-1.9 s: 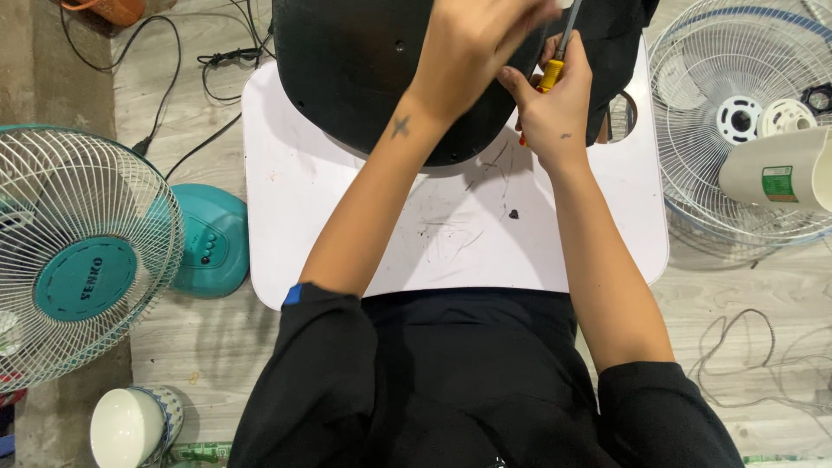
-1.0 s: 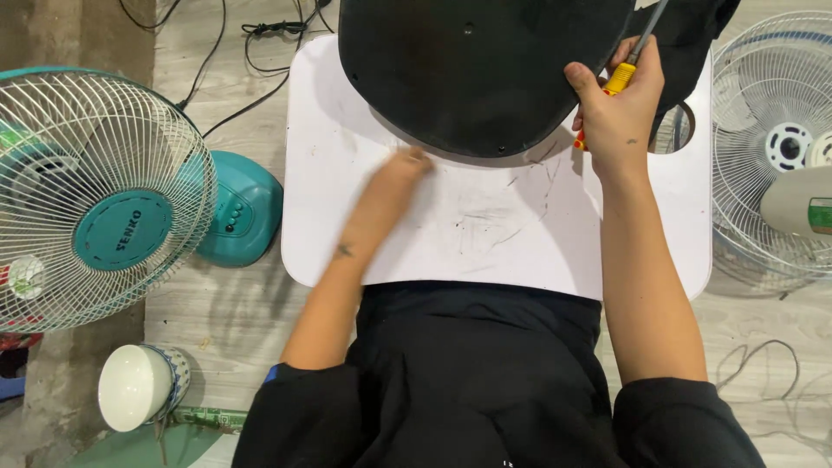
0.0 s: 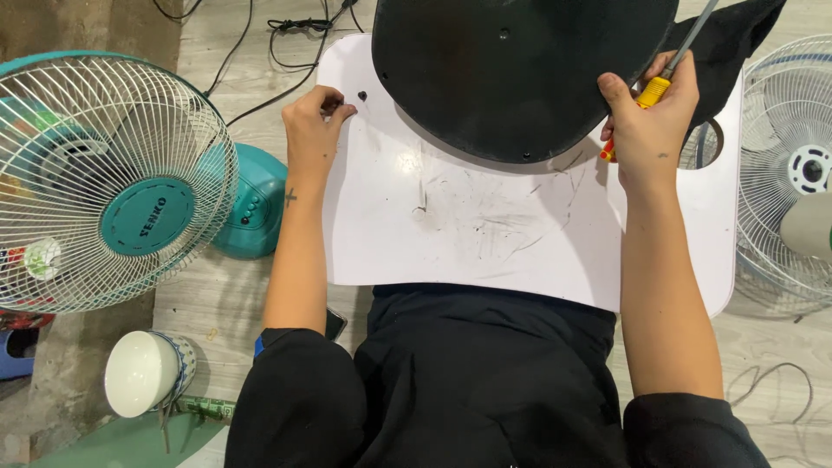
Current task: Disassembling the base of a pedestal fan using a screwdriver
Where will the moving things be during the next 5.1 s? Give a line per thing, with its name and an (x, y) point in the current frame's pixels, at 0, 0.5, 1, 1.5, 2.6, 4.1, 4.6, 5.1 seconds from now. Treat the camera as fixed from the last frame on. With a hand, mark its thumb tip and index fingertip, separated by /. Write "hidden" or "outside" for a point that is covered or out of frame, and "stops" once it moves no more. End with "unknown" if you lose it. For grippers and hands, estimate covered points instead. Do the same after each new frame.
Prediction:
yellow and red screwdriver: (654, 90) (657, 89) (654, 88) (655, 89) (657, 94) hidden hidden (544, 21)
small black rubber foot: (363, 95) (363, 95) (318, 77) (337, 96) stops
left hand: (353, 110)/(340, 101) (354, 113)/(345, 87) (341, 82)/(336, 75) (343, 120)/(335, 79) (397, 41)/(416, 30) (443, 92)/(394, 5) (444, 86)/(405, 3) (435, 91)/(401, 12)

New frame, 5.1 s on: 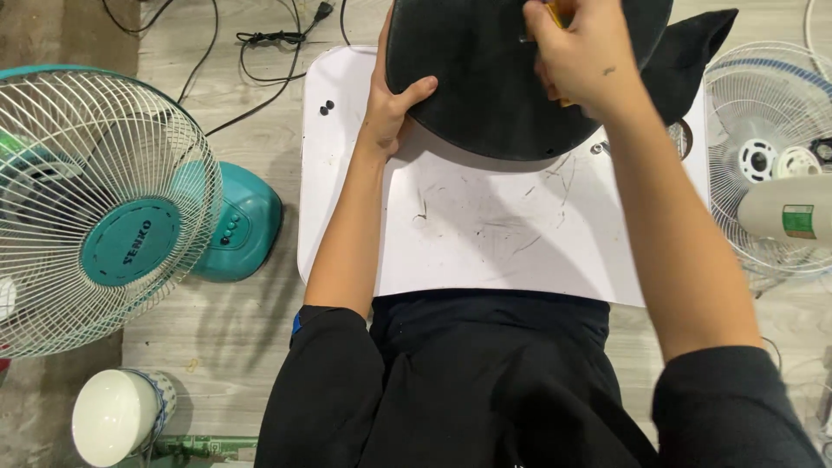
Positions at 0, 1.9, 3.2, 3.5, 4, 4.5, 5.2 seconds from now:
yellow and red screwdriver: (553, 18) hidden (706, 145) (665, 117) (645, 103) stops
left hand: (439, 91)/(405, 13) (426, 86)/(396, 24) (431, 72)/(405, 28) (431, 74)/(409, 34) (350, 70)/(352, 58) (352, 117)/(348, 109) (347, 117)/(332, 75)

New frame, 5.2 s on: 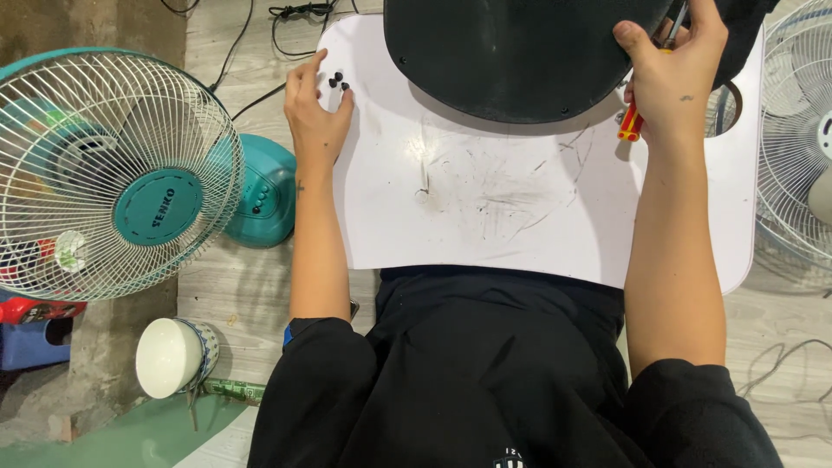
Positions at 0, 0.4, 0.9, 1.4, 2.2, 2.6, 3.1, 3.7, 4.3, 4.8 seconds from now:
black fan base: (523, 21) (521, 22) (520, 22) (519, 19) (500, 37) (495, 47) (501, 42) stops
yellow and red screwdriver: (654, 72) (655, 73) (656, 73) (658, 66) (677, 148) (627, 220) (650, 174) (557, 151) (526, 162) (526, 159)
small black rubber foot: (338, 75) (338, 74) (334, 52) (340, 56) stops
small black rubber foot: (333, 82) (331, 78) (330, 58) stops
small black rubber foot: (345, 86) (338, 80) (339, 55) (340, 65) stops
left hand: (345, 96)/(327, 53) (343, 84)/(338, 66) (344, 65)/(336, 41) (402, 45)/(372, 12) (422, 55)/(425, 42) (428, 59)/(427, 49) (429, 57)/(428, 44) stops
right hand: (624, 29)/outside (626, 32)/outside (621, 29)/outside (624, 29)/outside (680, 140)/(673, 71) (646, 221)/(595, 179) (610, 160)/(588, 164) (528, 150)/(568, 131) (523, 172)/(540, 143) (511, 181)/(552, 148)

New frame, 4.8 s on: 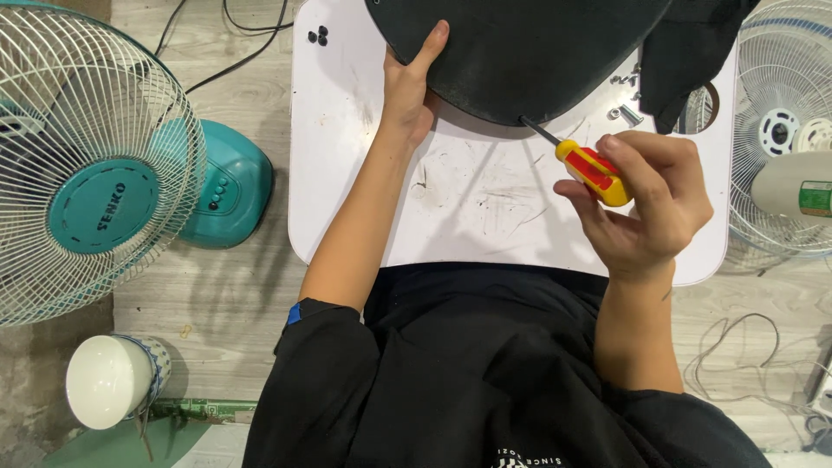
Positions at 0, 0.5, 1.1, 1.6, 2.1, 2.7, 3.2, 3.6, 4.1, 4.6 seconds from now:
yellow and red screwdriver: (569, 152) (567, 149) (565, 147) (569, 146) (567, 143) (576, 142) (576, 142) (580, 137) (578, 143) (576, 152)
right hand: (548, 176)/(603, 141) (555, 173)/(585, 158) (565, 183)/(583, 154) (556, 171)/(579, 166) (577, 173)/(592, 159) (585, 172)/(608, 158) (581, 165)/(619, 149) (598, 154)/(650, 140) (541, 140)/(658, 135) (526, 142)/(558, 127)

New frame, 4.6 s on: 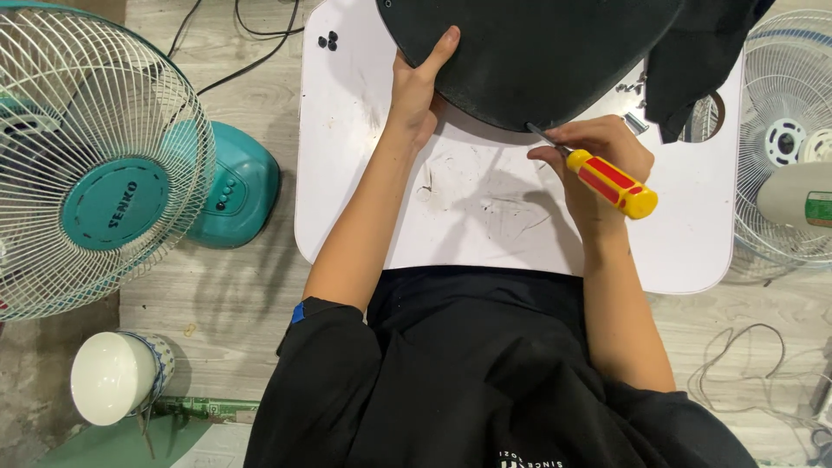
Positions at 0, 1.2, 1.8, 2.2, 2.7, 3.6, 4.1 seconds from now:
yellow and red screwdriver: (578, 160) (581, 155) (577, 140) (579, 146) (576, 175) (517, 142) (561, 160)
left hand: (453, 42)/(445, 27) (447, 44)/(428, 23) stops
right hand: (529, 149)/(561, 135) (532, 137)/(556, 141) (551, 133)/(556, 121) (541, 135)/(552, 131) (522, 147)/(553, 132) (511, 136)/(516, 125) (537, 140)/(531, 131)

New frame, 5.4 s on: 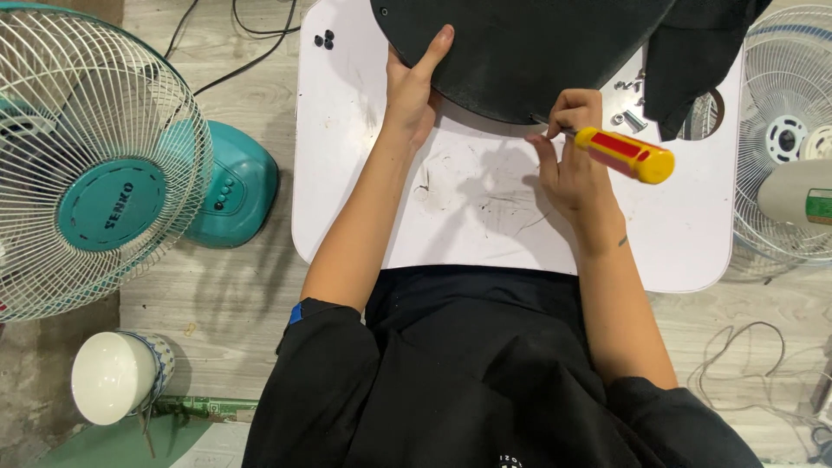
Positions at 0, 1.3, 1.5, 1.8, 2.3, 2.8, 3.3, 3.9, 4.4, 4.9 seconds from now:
black fan base: (521, 25) (519, 25) (519, 25) (520, 25) (520, 26) (520, 27) (518, 27) (490, 24) (474, 24) (475, 15)
yellow and red screwdriver: (588, 139) (612, 142) (591, 149) (620, 128) (709, 103) (736, 102) (774, 104) (824, 18) (692, 39) (707, 24)
left hand: (448, 41)/(433, 20) (445, 41)/(431, 21) (445, 40)/(430, 21) (445, 41)/(431, 22) (446, 41)/(432, 21) (446, 42)/(430, 24) (444, 43)/(430, 22) (381, 20)/outside (355, 18)/(386, 5) (362, 16)/outside
right hand: (535, 129)/(554, 124) (557, 127)/(574, 131) (545, 135)/(578, 120) (568, 131)/(588, 102) (631, 117)/(646, 96) (660, 111)/(680, 109) (687, 107)/(713, 96) (753, 12)/outside (645, 27)/(663, 31) (659, 15)/outside

